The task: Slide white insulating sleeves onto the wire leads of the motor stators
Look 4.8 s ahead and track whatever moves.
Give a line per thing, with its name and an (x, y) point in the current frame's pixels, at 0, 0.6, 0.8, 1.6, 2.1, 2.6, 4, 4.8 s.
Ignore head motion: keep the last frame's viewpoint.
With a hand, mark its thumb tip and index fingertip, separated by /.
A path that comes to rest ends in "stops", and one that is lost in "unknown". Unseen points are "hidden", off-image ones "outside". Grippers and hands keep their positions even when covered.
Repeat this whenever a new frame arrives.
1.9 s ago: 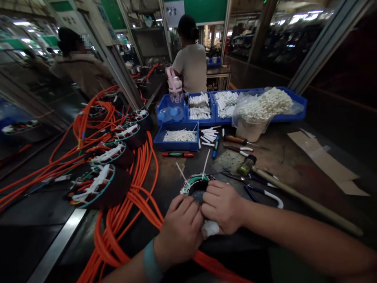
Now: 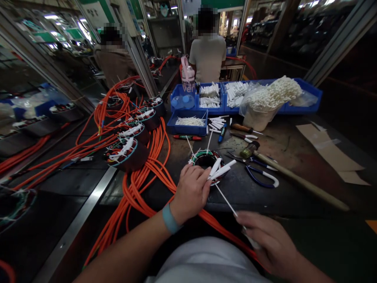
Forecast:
white cable tie: (226, 200) (206, 168) (204, 163) (214, 179) (209, 174) hidden (205, 160) (205, 160)
left hand: (209, 181)/(214, 170) (209, 181)/(208, 157) (208, 178)/(200, 149) (209, 183)/(220, 173) (210, 182)/(209, 179) (214, 187)/(207, 180) (204, 182)/(209, 176) (203, 187)/(207, 164)
right hand: (251, 235)/(238, 229) (222, 188)/(212, 180) (222, 188)/(212, 183) (216, 184)/(220, 185) (212, 172)/(218, 177) (207, 168)/(211, 172) (251, 140)/(250, 138) (247, 190)/(237, 187)

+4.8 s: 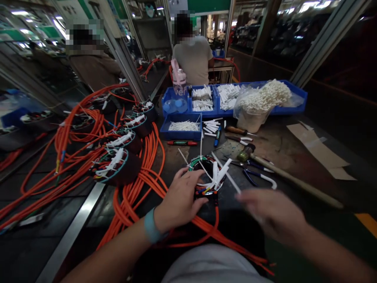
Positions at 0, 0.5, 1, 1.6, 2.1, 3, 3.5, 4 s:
motor stator with white-sleeved leads: (204, 175) (203, 178) (201, 182) (201, 178) (200, 179) (201, 178) (200, 180) (201, 174)
white cable tie: (227, 175) (221, 224) (208, 196) (212, 202) (212, 201) (212, 200) (206, 199) hidden
left hand: (205, 199)/(208, 174) (206, 203)/(206, 175) (206, 202)/(207, 177) (207, 201)/(213, 190) (207, 201)/(212, 190) (206, 200)/(212, 190) (206, 203)/(209, 186) (207, 201)/(206, 192)
right hand: (252, 202)/(242, 200) outside (214, 206)/(214, 202) (219, 213)/(216, 208) (215, 210)/(216, 205) (215, 207)/(216, 203) (206, 208)/(213, 210) (207, 194)/(207, 188)

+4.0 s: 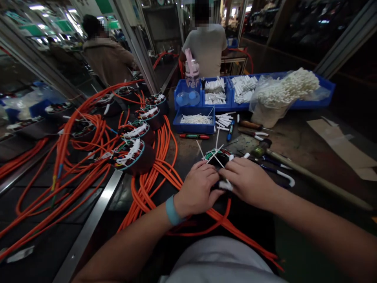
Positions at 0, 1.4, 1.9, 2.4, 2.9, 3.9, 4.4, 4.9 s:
motor stator with white-sleeved leads: (218, 167) (216, 169) (215, 170) (216, 169) (214, 168) (213, 170) (212, 174) (213, 177)
left hand: (224, 192)/(223, 184) (230, 190)/(228, 174) (224, 183)/(224, 178) (223, 183)/(222, 181) (224, 186)/(220, 184) (225, 196)/(223, 178) (225, 198)/(221, 180) (225, 198)/(220, 183)
right hand: (226, 185)/(224, 181) (245, 183)/(229, 179) (229, 172)/(221, 179) (231, 187)/(222, 182) (226, 167)/(223, 170) (245, 175)/(239, 174) (243, 187)/(229, 182) (240, 202)/(230, 197)

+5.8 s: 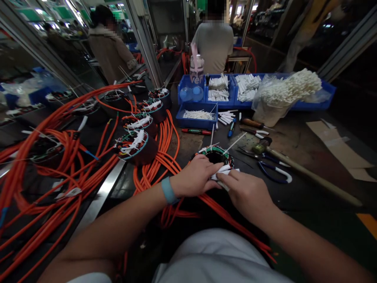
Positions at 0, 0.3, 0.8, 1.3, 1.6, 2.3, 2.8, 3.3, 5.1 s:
left hand: (223, 189)/(226, 171) (225, 185)/(221, 180) (222, 185)/(220, 179) (223, 178)/(219, 177) (224, 180)/(227, 169) (226, 178)/(225, 174) (229, 187)/(224, 173) (225, 185)/(229, 175) (228, 181)/(228, 174)
right hand: (230, 183)/(219, 179) (238, 178)/(229, 170) (234, 169)/(224, 173) (228, 163)/(230, 167) (247, 161)/(239, 160) (239, 173)/(231, 174) (235, 176)/(232, 175) (230, 172)/(227, 170) unknown

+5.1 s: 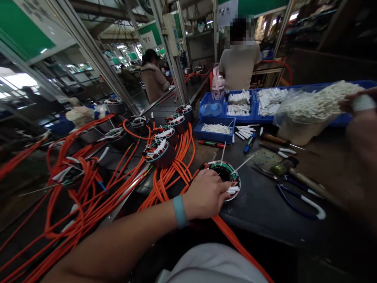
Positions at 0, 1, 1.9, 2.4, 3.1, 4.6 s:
white cable tie: hidden (239, 225) (236, 198) (236, 199) (234, 195) hidden
left hand: (228, 195)/(231, 188) (229, 194)/(234, 186) (229, 194)/(239, 190) (228, 194)/(239, 191) (227, 194)/(234, 185) (227, 191)/(236, 179)

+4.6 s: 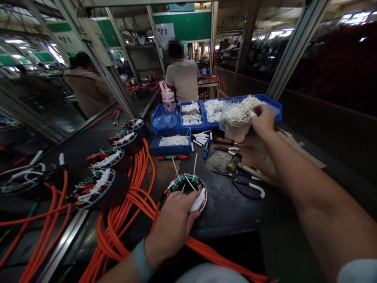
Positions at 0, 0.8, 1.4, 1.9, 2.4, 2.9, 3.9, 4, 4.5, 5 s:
motor stator with white-sleeved leads: (187, 194) (187, 199) (186, 201) stops
white cable tie: hidden (216, 236) (192, 194) (198, 218) (197, 215) (199, 219) (199, 220) (199, 220) (200, 221) (195, 214)
left hand: (195, 213)/(201, 195) (191, 218)/(193, 194) (192, 219)/(188, 188) (193, 219)/(199, 207) (193, 220)/(198, 207) (192, 219)/(199, 208) (191, 226)/(198, 211) (191, 226)/(198, 211) (191, 229)/(198, 211) (192, 219)/(195, 206)
right hand: (252, 115)/(252, 111) outside (211, 239)/(202, 239) (202, 230)/(204, 223) (201, 225)/(203, 219) (203, 229)/(205, 222) (205, 233)/(208, 226) (204, 232)/(207, 224) (203, 230)/(206, 223) (194, 215)/(200, 217)

